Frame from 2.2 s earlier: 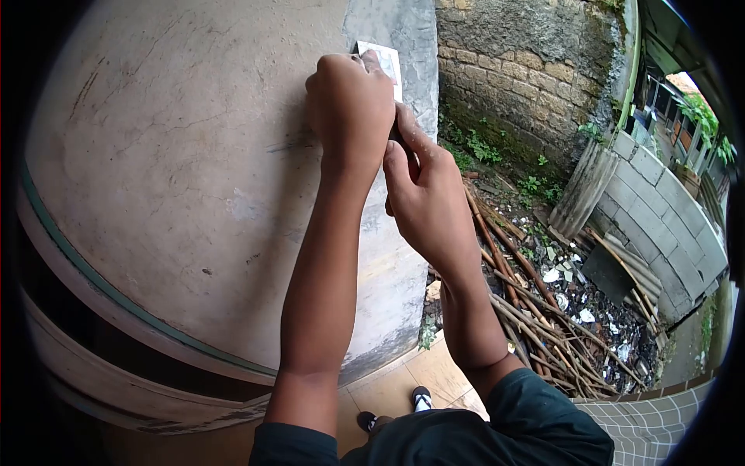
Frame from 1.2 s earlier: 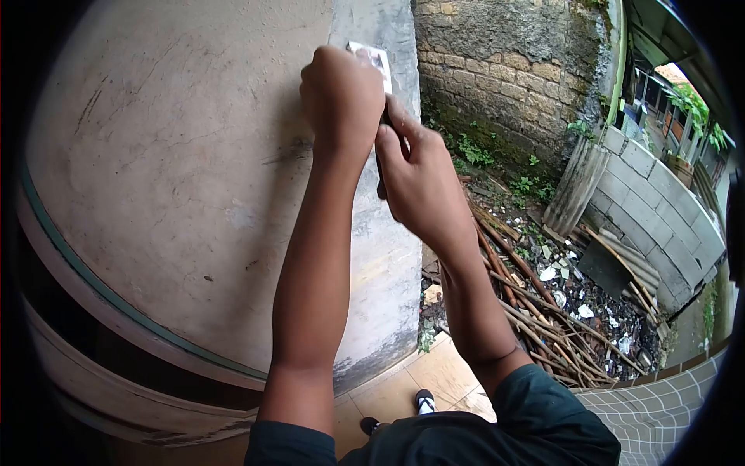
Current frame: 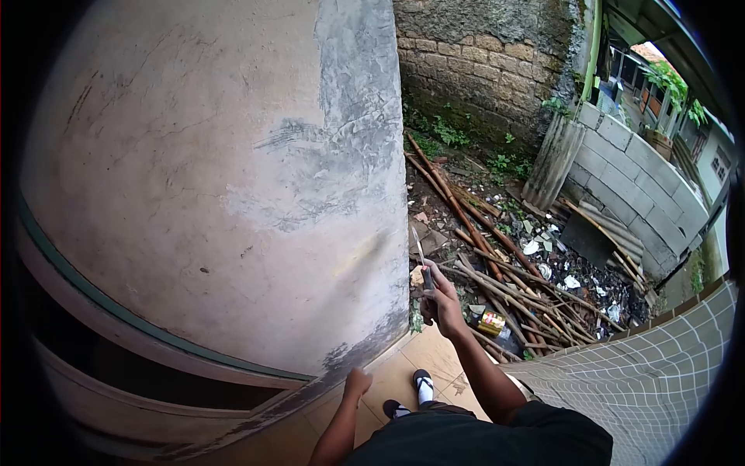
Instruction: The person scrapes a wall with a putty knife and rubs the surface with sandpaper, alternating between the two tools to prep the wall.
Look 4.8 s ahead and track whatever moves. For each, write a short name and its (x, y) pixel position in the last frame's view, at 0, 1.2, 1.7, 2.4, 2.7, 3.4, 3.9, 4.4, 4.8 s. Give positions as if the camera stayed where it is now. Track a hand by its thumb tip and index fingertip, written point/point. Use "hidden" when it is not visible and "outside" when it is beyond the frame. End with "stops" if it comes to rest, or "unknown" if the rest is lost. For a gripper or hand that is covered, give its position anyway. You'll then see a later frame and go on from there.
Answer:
putty knife with red and black handle: (424, 263) (403, 77) (408, 54) (343, 139) (345, 194) (365, 228) (331, 183) (335, 169) (339, 175)
left hand: (369, 374)/(363, 380) (342, 430)/(342, 432) (343, 429)/(342, 430) (343, 428)/(343, 430) (350, 371)/(353, 376) (350, 196)/(363, 208) (315, 164)/(321, 179) (315, 142)/(319, 160) (316, 147)/(322, 162)
right hand: (426, 293)/(425, 260) (396, 104)/(410, 80) (406, 73)/(413, 61) (353, 164)/(362, 118) (365, 213)/(358, 169) (380, 260)/(381, 221) (337, 230)/(335, 194) (343, 216)/(339, 177) (345, 225)/(341, 188)

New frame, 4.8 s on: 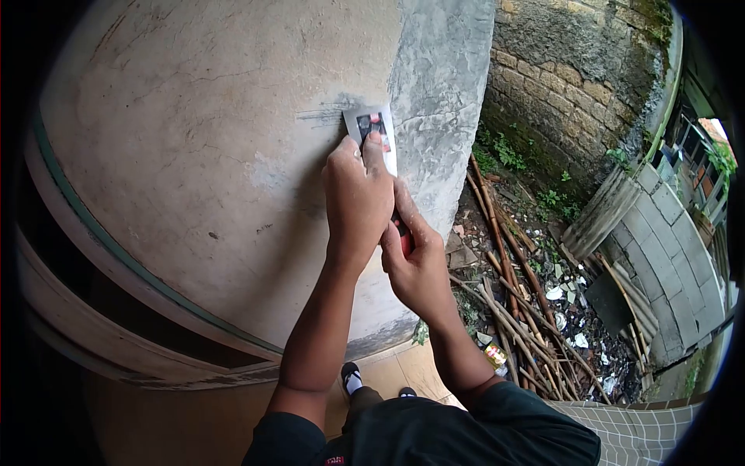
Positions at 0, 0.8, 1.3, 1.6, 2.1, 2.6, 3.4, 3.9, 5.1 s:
putty knife with red and black handle: (391, 175) (386, 160) (399, 216) (386, 197) (392, 207) (393, 205) (382, 176) (378, 187) (376, 190)
folded piece of sandpaper: hidden hidden (359, 198) (349, 246) (349, 248) (354, 241) hidden hidden hidden
left hand: (374, 134)/(376, 154) (372, 125)/(373, 145) (392, 172)/(372, 176) (367, 145)/(357, 173) (361, 162)/(362, 183) (364, 140)/(360, 179) (367, 119)/(354, 159) (360, 117)/(349, 157) (359, 122)/(344, 160)
right hand: (382, 233)/(390, 189) (375, 221)/(390, 172) (415, 248)/(388, 226) (399, 219)/(371, 235) (404, 225)/(383, 248) (403, 246)/(407, 202) (387, 217)/(388, 179) (378, 227)/(381, 190) (375, 235)/(375, 202)

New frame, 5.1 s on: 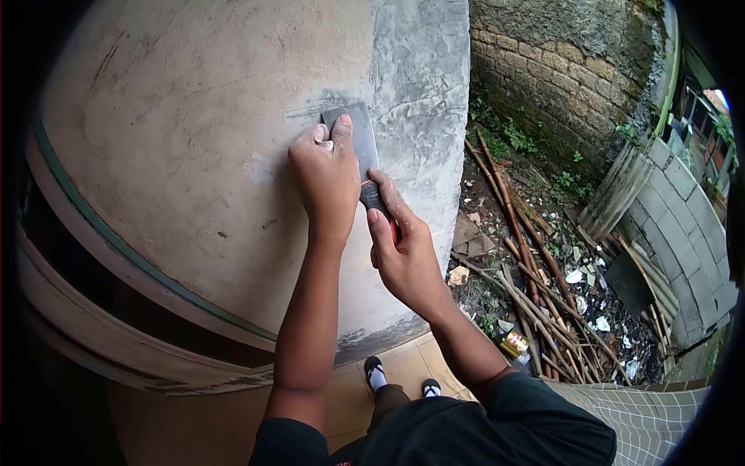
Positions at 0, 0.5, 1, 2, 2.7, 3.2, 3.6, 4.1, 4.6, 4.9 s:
putty knife with red and black handle: (368, 177) (374, 119) (365, 161) (362, 133) (367, 139) (367, 160) (372, 134) (374, 73) (381, 121) (387, 90)
left hand: (344, 114)/(334, 152) (347, 60)/(343, 95) (339, 101)/(333, 138) (338, 72)/(328, 106) (343, 73)/(332, 102) (346, 110)/(346, 145) (348, 90)/(345, 127) (348, 32)/(346, 66) (359, 77)/(350, 107) (367, 46)/(355, 78)
right hand: (370, 221)/(369, 189) (375, 163)/(378, 130) (368, 203)/(371, 164) (363, 177)/(365, 145) (357, 175)/(362, 143) (364, 188)/(365, 157) (371, 171)/(373, 138) (373, 106)/(372, 84) (381, 155)/(376, 126) (383, 124)/(379, 95)

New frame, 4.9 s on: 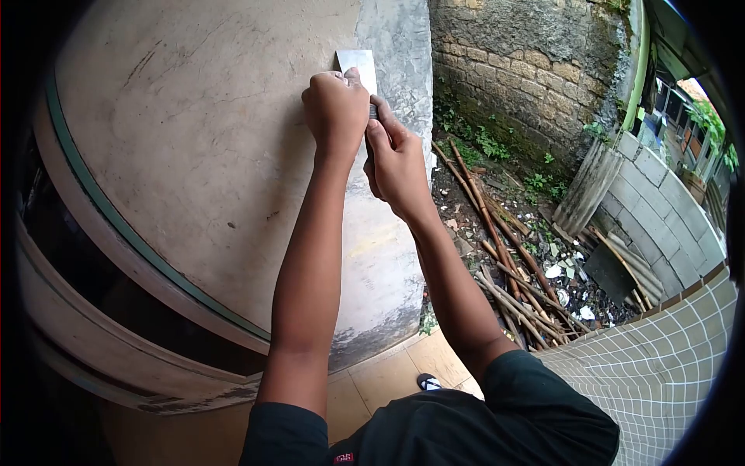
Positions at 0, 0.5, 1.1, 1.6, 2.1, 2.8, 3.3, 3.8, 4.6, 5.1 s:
putty knife with red and black handle: (371, 103) (372, 129) (469, 250) (420, 199) (498, 84) (423, 288) (358, 335) (346, 246) (367, 225) (358, 242)
folded piece of sandpaper: hidden hidden hidden hidden hidden (342, 457) (338, 385) (348, 273) hidden hidden
left hand: (356, 70)/(347, 94) (359, 95)/(348, 117) (372, 317)/(366, 330) (333, 462)/(330, 464) (337, 440)/(339, 441) (326, 443)/(326, 446) (328, 340)/(336, 342) (324, 233)/(330, 235) (345, 208)/(342, 225) (332, 221)/(337, 230)
right hand: (370, 126)/(366, 106) (371, 153)/(371, 134) (469, 238)/(456, 235) (417, 213)/(416, 228) (487, 84)/(482, 104) (427, 294)/(417, 300) (365, 359)/(371, 338) (372, 267)/(361, 247) (395, 238)/(379, 220) (381, 257)/(367, 238)

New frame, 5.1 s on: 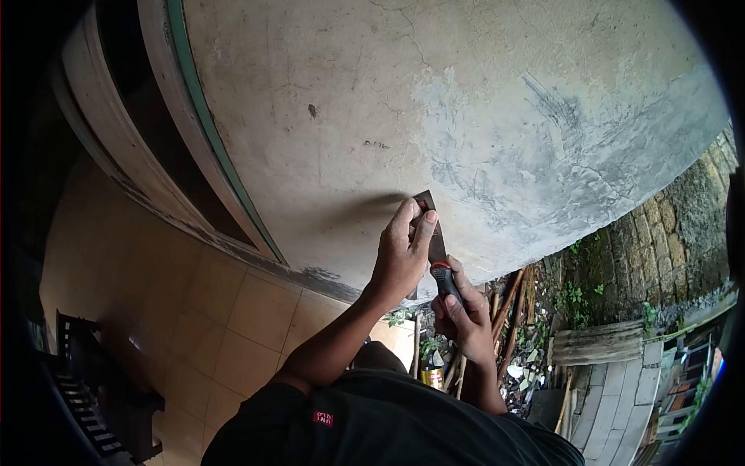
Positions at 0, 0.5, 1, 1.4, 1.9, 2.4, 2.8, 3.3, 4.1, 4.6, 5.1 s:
putty knife with red and black handle: (438, 259) (453, 256) (464, 251) (470, 256) (455, 244) (466, 253) (478, 261) (472, 253) (476, 254) (457, 246) (428, 231)
folded piece of sandpaper: hidden (438, 290) (456, 288) (462, 291) (450, 277) (461, 287) (472, 292) (465, 287) (469, 288) (450, 281) (427, 265)
left hand: (434, 212)/(427, 222) (440, 212)/(434, 219) (447, 208)/(440, 218) (451, 209)/(450, 221) (431, 198)/(431, 211) (446, 207)/(446, 223) (458, 217)/(457, 234) (453, 208)/(453, 226) (453, 209)/(455, 232) (431, 199)/(434, 224) (398, 187)/(405, 212)
right hand: (444, 298)/(447, 259) (477, 299)/(463, 249) (485, 284)/(471, 251) (487, 297)/(475, 258) (477, 285)/(463, 247) (489, 291)/(475, 254) (501, 300)/(487, 263) (495, 293)/(482, 256) (504, 291)/(485, 255) (487, 282)/(469, 244) (455, 262)/(434, 231)

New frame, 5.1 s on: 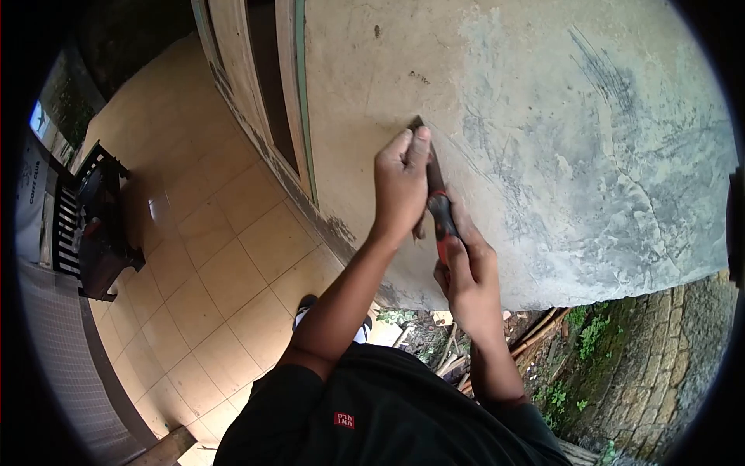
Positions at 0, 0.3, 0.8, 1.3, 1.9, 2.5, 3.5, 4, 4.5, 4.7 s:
putty knife with red and black handle: (436, 190) (449, 208) (414, 187) (374, 168) (291, 86) (347, 130) (416, 216) (429, 225) (438, 211) (439, 208)
folded piece of sandpaper: (419, 227) (428, 245) (401, 216) (345, 196) (287, 112) (336, 158) (389, 215) (396, 231) (409, 226) (412, 224)
left hand: (426, 129)/(424, 161) (442, 145)/(435, 180) (421, 123)/(418, 149) (373, 124)/(375, 132) (295, 62)/(299, 60) (347, 94)/(349, 92) (445, 155)/(441, 169) (446, 161)/(438, 184) (445, 149)/(441, 173) (446, 143)/(442, 173)
right hand: (448, 237)/(444, 196) (458, 272)/(460, 221) (393, 270)/(413, 198) (382, 193)/(368, 201) (290, 85)/(280, 103) (350, 135)/(335, 156) (403, 238)/(396, 240) (420, 245)/(421, 259) (428, 234)/(435, 242) (429, 231)/(437, 235)

